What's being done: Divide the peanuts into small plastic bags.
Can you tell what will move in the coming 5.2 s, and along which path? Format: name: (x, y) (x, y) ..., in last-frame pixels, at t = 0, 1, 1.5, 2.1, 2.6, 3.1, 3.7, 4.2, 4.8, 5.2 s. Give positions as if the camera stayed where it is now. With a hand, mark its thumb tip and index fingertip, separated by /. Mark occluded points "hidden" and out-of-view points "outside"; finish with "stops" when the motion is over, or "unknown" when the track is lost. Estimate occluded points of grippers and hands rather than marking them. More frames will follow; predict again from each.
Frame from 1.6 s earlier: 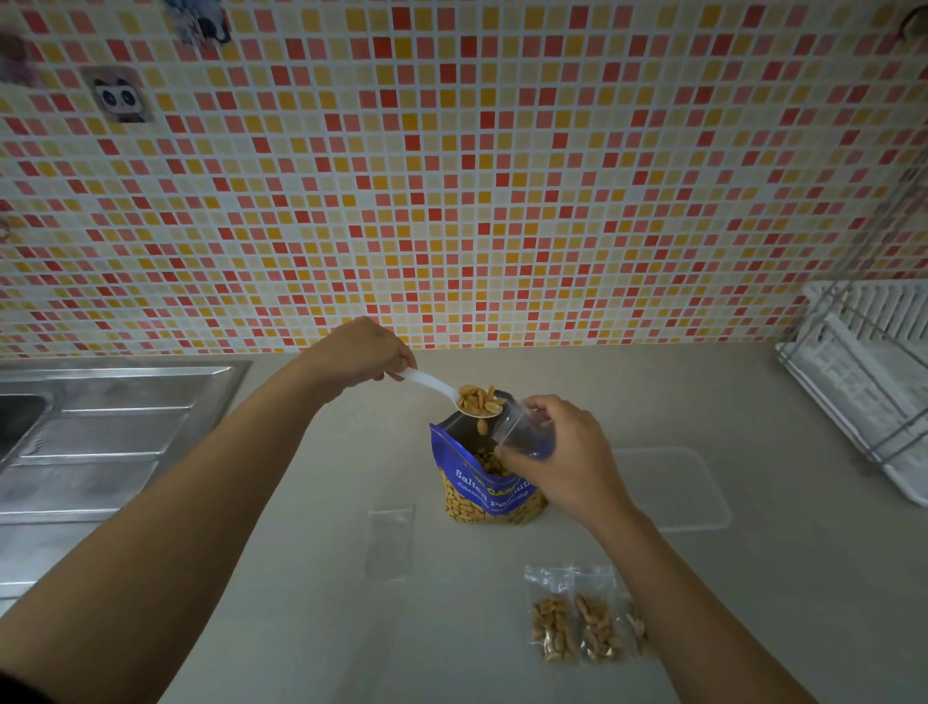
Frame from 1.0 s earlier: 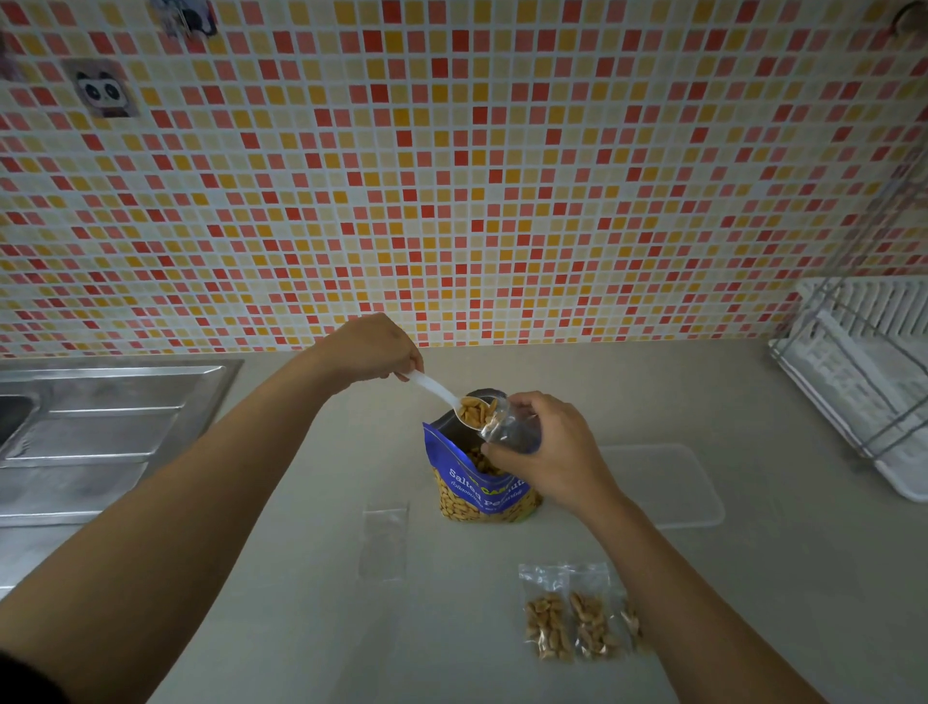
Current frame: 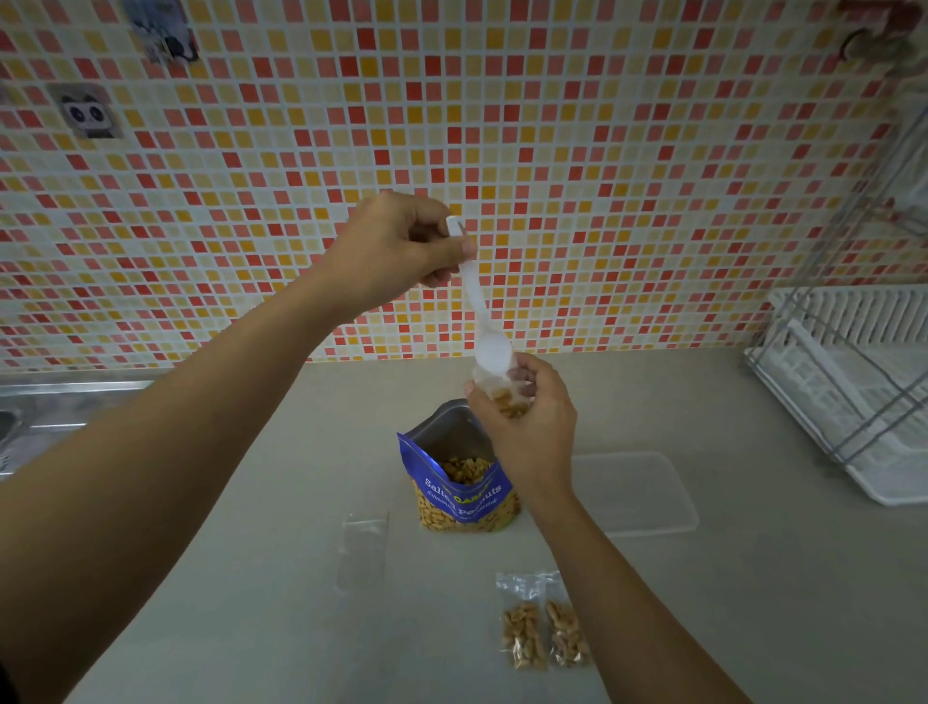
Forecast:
white plastic spoon: (478, 302) (458, 438) stops
small clear zip bag: (505, 392) (510, 390) (472, 386) (481, 619) (481, 631) stops
small clear zip bag: (362, 552) (362, 552) (362, 552) (362, 552) (362, 552) (360, 551) (350, 541) (343, 560) (383, 514) (457, 442)
left hand: (472, 239)/(466, 254) (431, 383)/(421, 380) (445, 425)/(458, 415) (462, 655)/(465, 672) (392, 609)/(386, 632) (354, 531)/(346, 501) (333, 542)/(329, 524) (293, 542)/(313, 543) (331, 516)/(321, 506) (414, 460)/(416, 449)
right hand: (469, 383)/(509, 355) (498, 353)/(530, 351) (488, 351)/(491, 356) (494, 592)/(499, 584) (467, 583)/(474, 571) (363, 651)/(392, 611) (360, 617)/(402, 574) (361, 553)/(360, 544) (404, 516)/(401, 502) (499, 419)/(493, 408)

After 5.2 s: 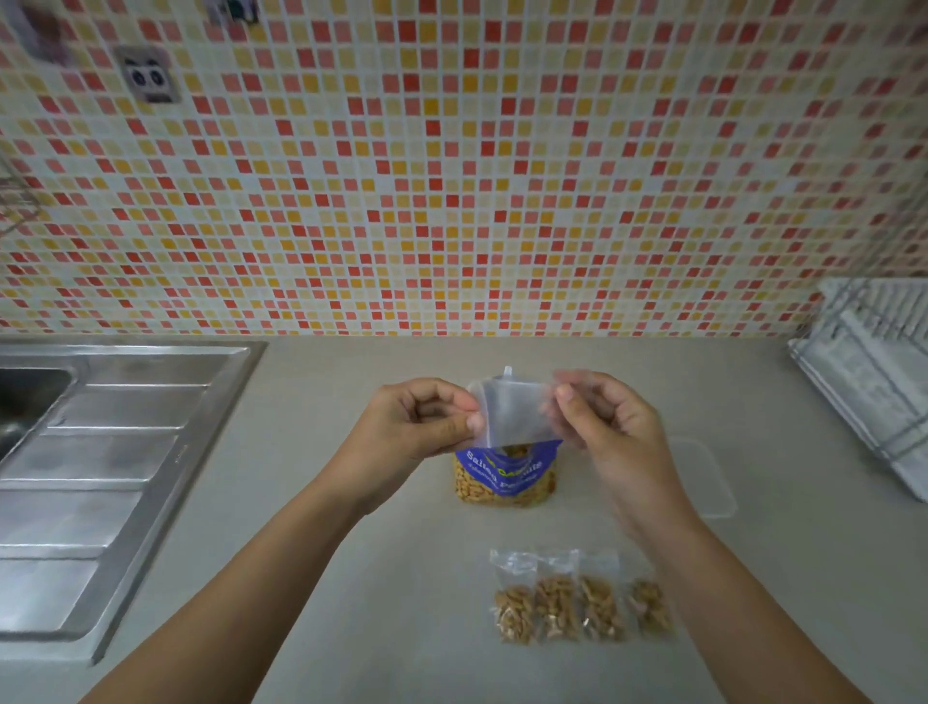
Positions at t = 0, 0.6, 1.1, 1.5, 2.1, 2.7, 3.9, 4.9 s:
white plastic spoon: (506, 395) (506, 395) (506, 395) (506, 395) (506, 395) (506, 395) (508, 433) (478, 406)
small clear zip bag: (515, 412) (542, 407) (550, 422) (554, 432) (558, 430) (589, 402) (587, 387) (567, 413)
left hand: (473, 428)/(477, 417) (490, 409)/(511, 385) (512, 427)/(520, 411) (516, 418)/(501, 394) (519, 416)/(500, 379) (510, 355)/(513, 335) (505, 398)/(495, 406) (429, 380)/(439, 386)
right hand: (558, 392)/(555, 380) (572, 388)/(567, 387) (521, 460)/(524, 364) (511, 467)/(518, 400) (523, 459)/(520, 398) (555, 428)/(559, 365) (555, 405)/(575, 346) (531, 432)/(553, 378)

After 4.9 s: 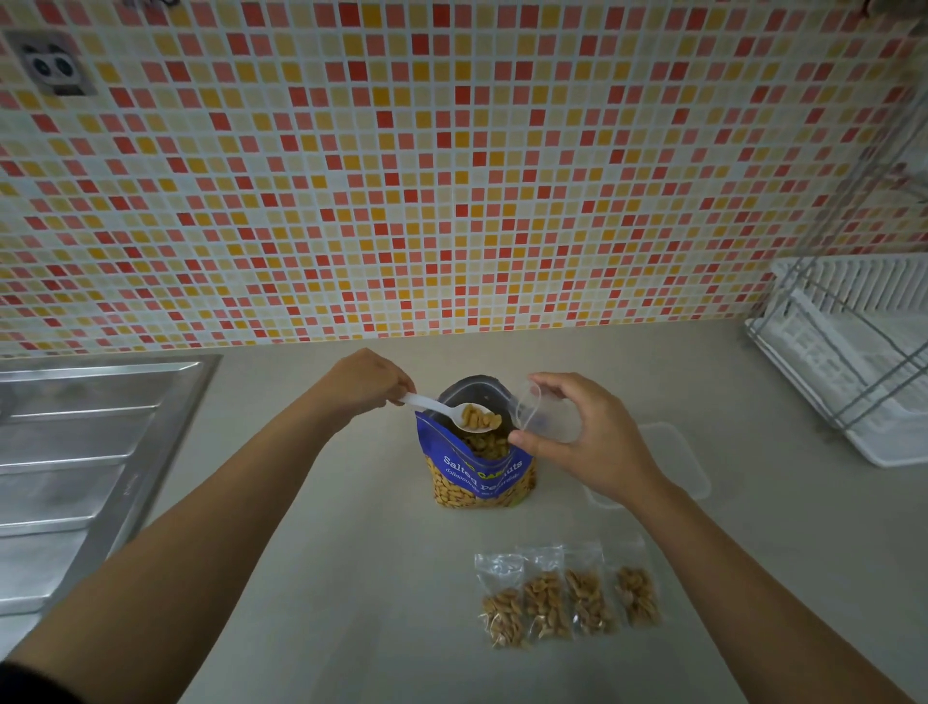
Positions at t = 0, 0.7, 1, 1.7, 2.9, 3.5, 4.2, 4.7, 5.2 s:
white plastic spoon: (451, 411) (463, 356) (472, 309) hidden (468, 413) (420, 393) (445, 383) (472, 374) (508, 332)
small clear zip bag: (544, 414) (517, 397) (523, 382) (566, 387) (552, 393) (509, 412) (518, 407) (511, 405) (526, 392)
left hand: (398, 387)/(408, 393) (433, 317)/(436, 321) (442, 248)/(440, 265) (481, 419)/(477, 411) (424, 390)/(437, 397) (376, 372)/(389, 374) (399, 357)/(412, 363) (451, 337)/(456, 340) (509, 280)/(500, 297)
right hand: (508, 435)/(527, 377) (479, 410)/(504, 368) (486, 393)/(511, 354) (532, 398)/(554, 357) (515, 405)/(541, 356) (478, 432)/(499, 384) (482, 426)/(504, 378) (479, 420)/(499, 379) (488, 390)/(514, 359)

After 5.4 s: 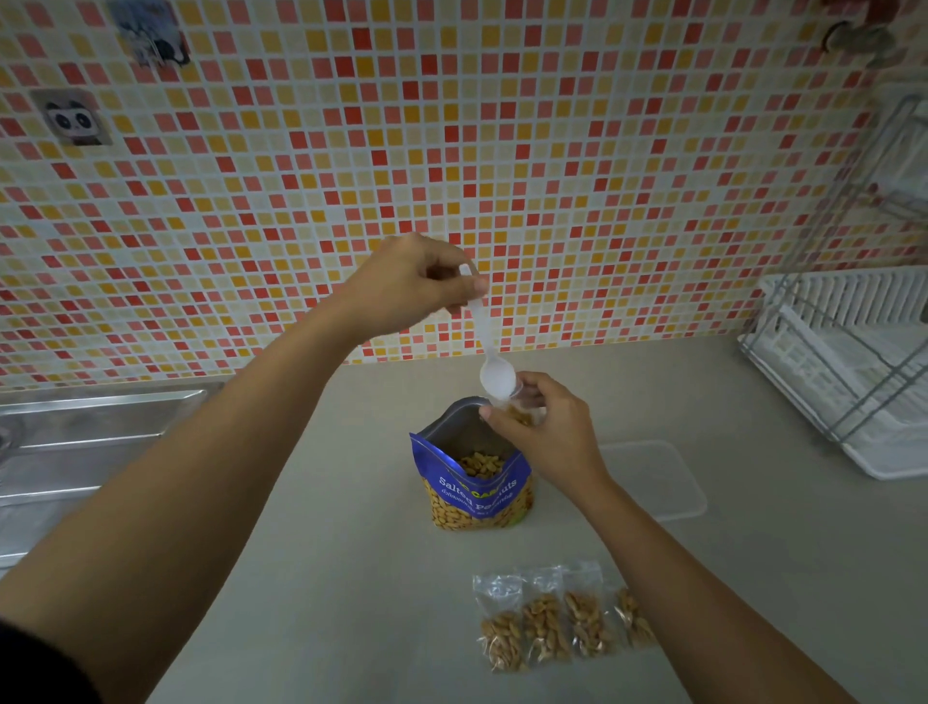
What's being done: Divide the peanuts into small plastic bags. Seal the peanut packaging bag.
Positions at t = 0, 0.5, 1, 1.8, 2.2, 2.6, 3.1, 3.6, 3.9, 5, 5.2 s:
white plastic spoon: (484, 329) (454, 438) (474, 434) (474, 434) (474, 434) (474, 434) (476, 434) (402, 448) (382, 565) (371, 603) (371, 603)
small clear zip bag: (518, 409) (540, 399) (503, 380) (433, 554) (451, 626) stops
left hand: (483, 277)/(480, 293) (453, 395)/(450, 390) (461, 411)/(453, 389) (410, 595)/(415, 589) (429, 647)/(430, 669) (393, 569)/(395, 585) (491, 398)/(482, 387) (346, 483)/(354, 466) (358, 625)/(368, 622) (427, 487)/(393, 436) (457, 479)/(440, 439)
right hand: (484, 406)/(509, 377) (525, 372)/(547, 357) (489, 338)/(514, 335) (453, 538)/(451, 539) (467, 590)/(469, 589) (497, 544)/(505, 559) (520, 429)/(515, 416) (522, 424)/(516, 419) (522, 426)/(516, 421) (525, 448)/(521, 422) (512, 475)/(520, 446)

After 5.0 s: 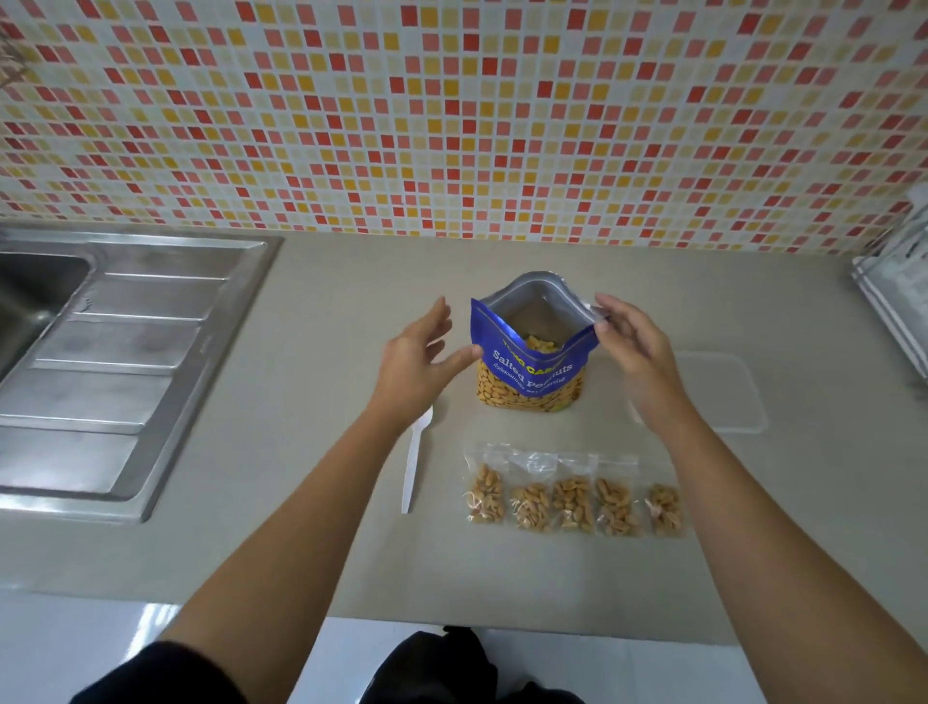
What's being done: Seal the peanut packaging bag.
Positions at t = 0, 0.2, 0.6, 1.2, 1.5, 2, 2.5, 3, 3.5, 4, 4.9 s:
blue salted peanuts pouch: (532, 347) (535, 347) (536, 348) (537, 345) (540, 341) (547, 332) (550, 332) (545, 331) (538, 330) (527, 236) (528, 199)
left hand: (484, 353)/(453, 300) (515, 350)/(501, 310) (506, 323)/(510, 296) (520, 319)/(523, 300) (539, 310)/(535, 299) (591, 299)/(579, 308) (557, 305)/(542, 304) (495, 298)/(478, 297) (481, 321)/(465, 313) (482, 219)/(481, 220) (496, 198)/(477, 198)
right hand: (592, 331)/(592, 304) (572, 355)/(585, 328) (583, 341)/(589, 325) (591, 327)/(592, 328) (604, 321)/(602, 318) (605, 316)/(602, 317) (605, 319)/(609, 324) (607, 320)/(612, 327) (590, 338)/(623, 299) (560, 241)/(578, 224) (558, 211)/(572, 207)

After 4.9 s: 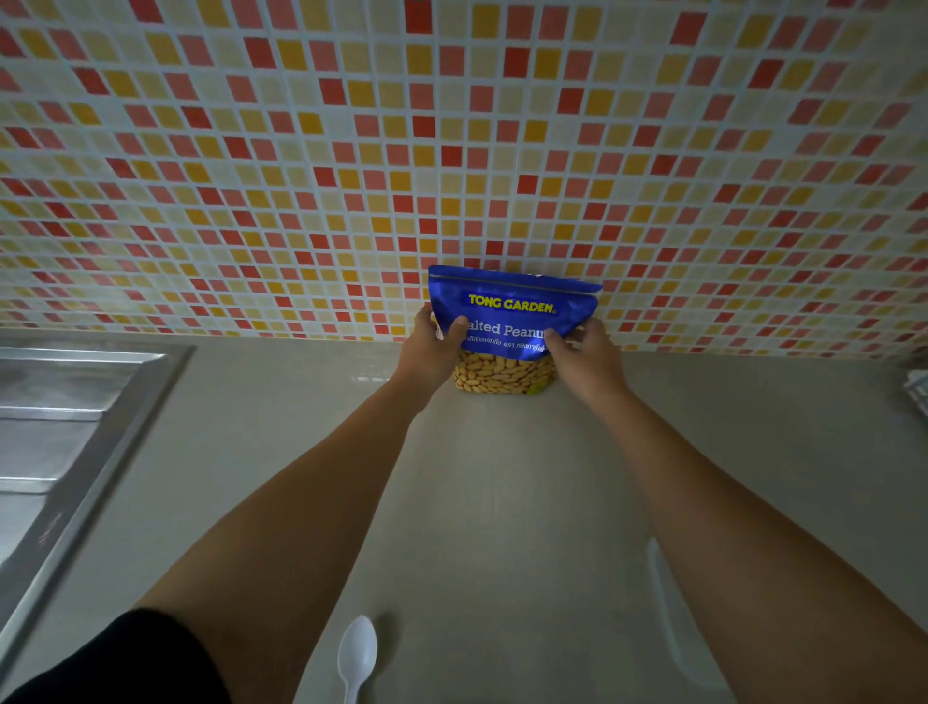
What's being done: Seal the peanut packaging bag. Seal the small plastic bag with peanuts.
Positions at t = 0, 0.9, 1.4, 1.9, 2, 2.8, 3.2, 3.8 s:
blue salted peanuts pouch: (508, 329) (510, 366) stops
left hand: (465, 315)/(440, 308) outside/(425, 679) outside outside outside outside/(428, 697) (411, 694)/(398, 697) outside
right hand: (547, 331)/(564, 321) outside/(478, 683) outside outside outside outside outside outside

